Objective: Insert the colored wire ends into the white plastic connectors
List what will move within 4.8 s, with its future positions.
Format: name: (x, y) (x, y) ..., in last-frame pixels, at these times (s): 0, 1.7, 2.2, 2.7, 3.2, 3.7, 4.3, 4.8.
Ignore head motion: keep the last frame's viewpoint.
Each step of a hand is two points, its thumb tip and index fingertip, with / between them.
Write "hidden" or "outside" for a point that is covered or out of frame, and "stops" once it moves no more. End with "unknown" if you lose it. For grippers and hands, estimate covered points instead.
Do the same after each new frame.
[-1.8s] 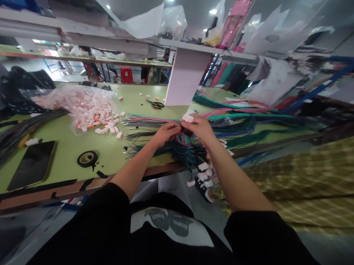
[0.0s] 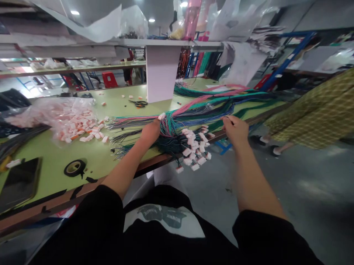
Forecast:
white connector with attached wires: (161, 116) (139, 118) (181, 131) hidden hidden hidden hidden hidden
black tape roll: hidden (123, 151) (118, 153) (112, 156) (115, 154) (111, 154) (92, 152) (90, 154)
left hand: (156, 125)/(156, 124) (141, 131)/(143, 127) (175, 133)/(177, 134) (167, 132)/(169, 135) (122, 160)/(116, 144) (117, 155)/(112, 142) (98, 155)/(96, 150) (107, 139)/(108, 139)
right hand: (224, 118)/(218, 120) (121, 157)/(123, 151) unknown

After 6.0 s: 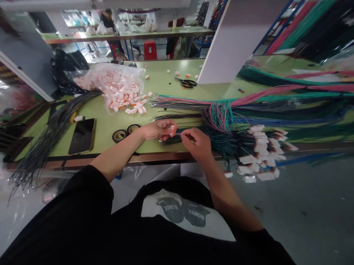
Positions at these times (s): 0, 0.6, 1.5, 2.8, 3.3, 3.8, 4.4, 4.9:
white plastic connector: (173, 130) (174, 131) (175, 133) (170, 143) (169, 133) (172, 129) (173, 130) (174, 132)
blue wire: hidden hidden hidden (189, 132) (185, 129) (183, 131) (180, 135) (179, 135)
left hand: (175, 131)/(176, 128) (178, 133)/(176, 131) (180, 137)/(176, 133) (170, 148)/(177, 137) (173, 136)/(175, 131) (177, 133)/(174, 128) (178, 134)/(176, 130) (176, 137)/(176, 132)
right hand: (183, 135)/(180, 136) (183, 137)/(181, 140) (179, 138)/(176, 142) (190, 132)/(187, 133) (185, 128)/(182, 129) (183, 131)/(180, 132) (184, 135)/(182, 138) (181, 136)/(180, 140)

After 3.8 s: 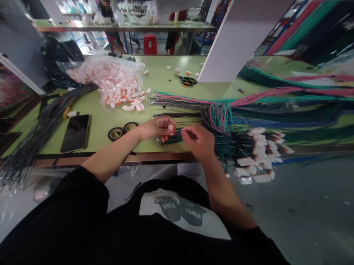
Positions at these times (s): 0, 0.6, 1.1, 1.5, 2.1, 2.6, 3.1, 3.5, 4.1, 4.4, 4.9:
white plastic connector: (171, 129) (171, 130) (172, 131) (172, 132) (172, 133) (172, 134) (168, 136) (168, 136) (170, 128) stops
black wire: hidden hidden hidden hidden hidden hidden (194, 121) (193, 118) (179, 129) stops
left hand: (176, 133)/(173, 127) (176, 134)/(174, 129) (174, 136)/(174, 131) (175, 137)/(175, 132) (175, 137)/(174, 132) (175, 138)/(174, 133) (172, 142)/(170, 138) (171, 142)/(171, 138) (174, 132)/(173, 129) stops
right hand: (182, 131)/(179, 132) (182, 135)/(180, 138) (180, 136)/(178, 139) (180, 137)/(177, 139) (177, 136)/(174, 138) (177, 137)/(174, 139) (197, 123)/(190, 125) (195, 120)/(192, 118) (180, 130)/(178, 132) (181, 132)/(180, 136) (181, 133)/(179, 137)

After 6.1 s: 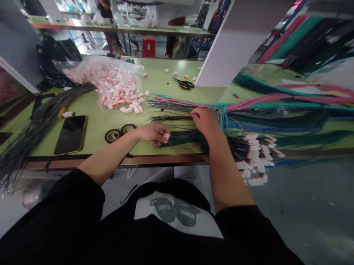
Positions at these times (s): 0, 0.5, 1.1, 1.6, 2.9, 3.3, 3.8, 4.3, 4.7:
white plastic connector: (166, 137) (162, 132) (164, 128) (166, 129) (169, 128) (169, 131) (167, 126) (165, 128) (164, 128)
gray wire: (191, 113) (187, 112) (171, 123) (182, 127) (176, 131) (174, 132) hidden hidden hidden
gray wire: hidden hidden hidden hidden hidden hidden hidden (183, 108) (174, 111)
left hand: (170, 142)/(168, 139) (166, 136)/(164, 133) (169, 132)/(169, 129) (171, 132)/(169, 128) (173, 131)/(172, 127) (175, 134)/(171, 130) (172, 130)/(169, 128) (170, 132)/(167, 129) (170, 132)/(166, 130)
right hand: (192, 116)/(186, 117) (189, 113)/(184, 113) (171, 124)/(168, 124) (184, 126)/(184, 128) (178, 131)/(177, 134) (175, 132)/(173, 134) (178, 118)/(176, 121) (187, 111)/(185, 111) (178, 111)/(175, 111)

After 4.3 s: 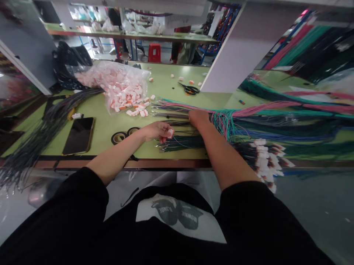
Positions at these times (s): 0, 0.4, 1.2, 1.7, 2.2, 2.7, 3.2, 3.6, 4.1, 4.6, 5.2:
gray wire: (189, 113) (180, 116) (180, 131) (179, 133) (177, 133) (176, 131) hidden hidden hidden hidden hidden
pink wire: hidden hidden hidden hidden hidden hidden (190, 107) (188, 108) (209, 105) (201, 110) (178, 127)
right hand: (192, 116)/(190, 116) (183, 117)/(181, 116) (181, 132)/(180, 134) (181, 133)/(181, 136) (180, 134)/(179, 136) (178, 127)/(177, 130) (191, 110)/(190, 109) (191, 110)/(189, 109) (206, 107)/(207, 108) (201, 110)/(199, 112) (179, 128)/(176, 129)

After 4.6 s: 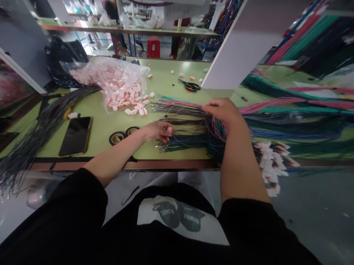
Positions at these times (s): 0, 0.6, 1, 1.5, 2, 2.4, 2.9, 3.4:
pink wire: (202, 108) (178, 126) (178, 130) (176, 131) hidden hidden hidden hidden
right hand: (203, 108)/(201, 110) (179, 127)/(176, 128) (181, 130)/(180, 133) (178, 131)/(177, 134) (180, 120)/(178, 122) (179, 110)/(176, 111) (174, 122)/(170, 120) (182, 127)/(181, 132)

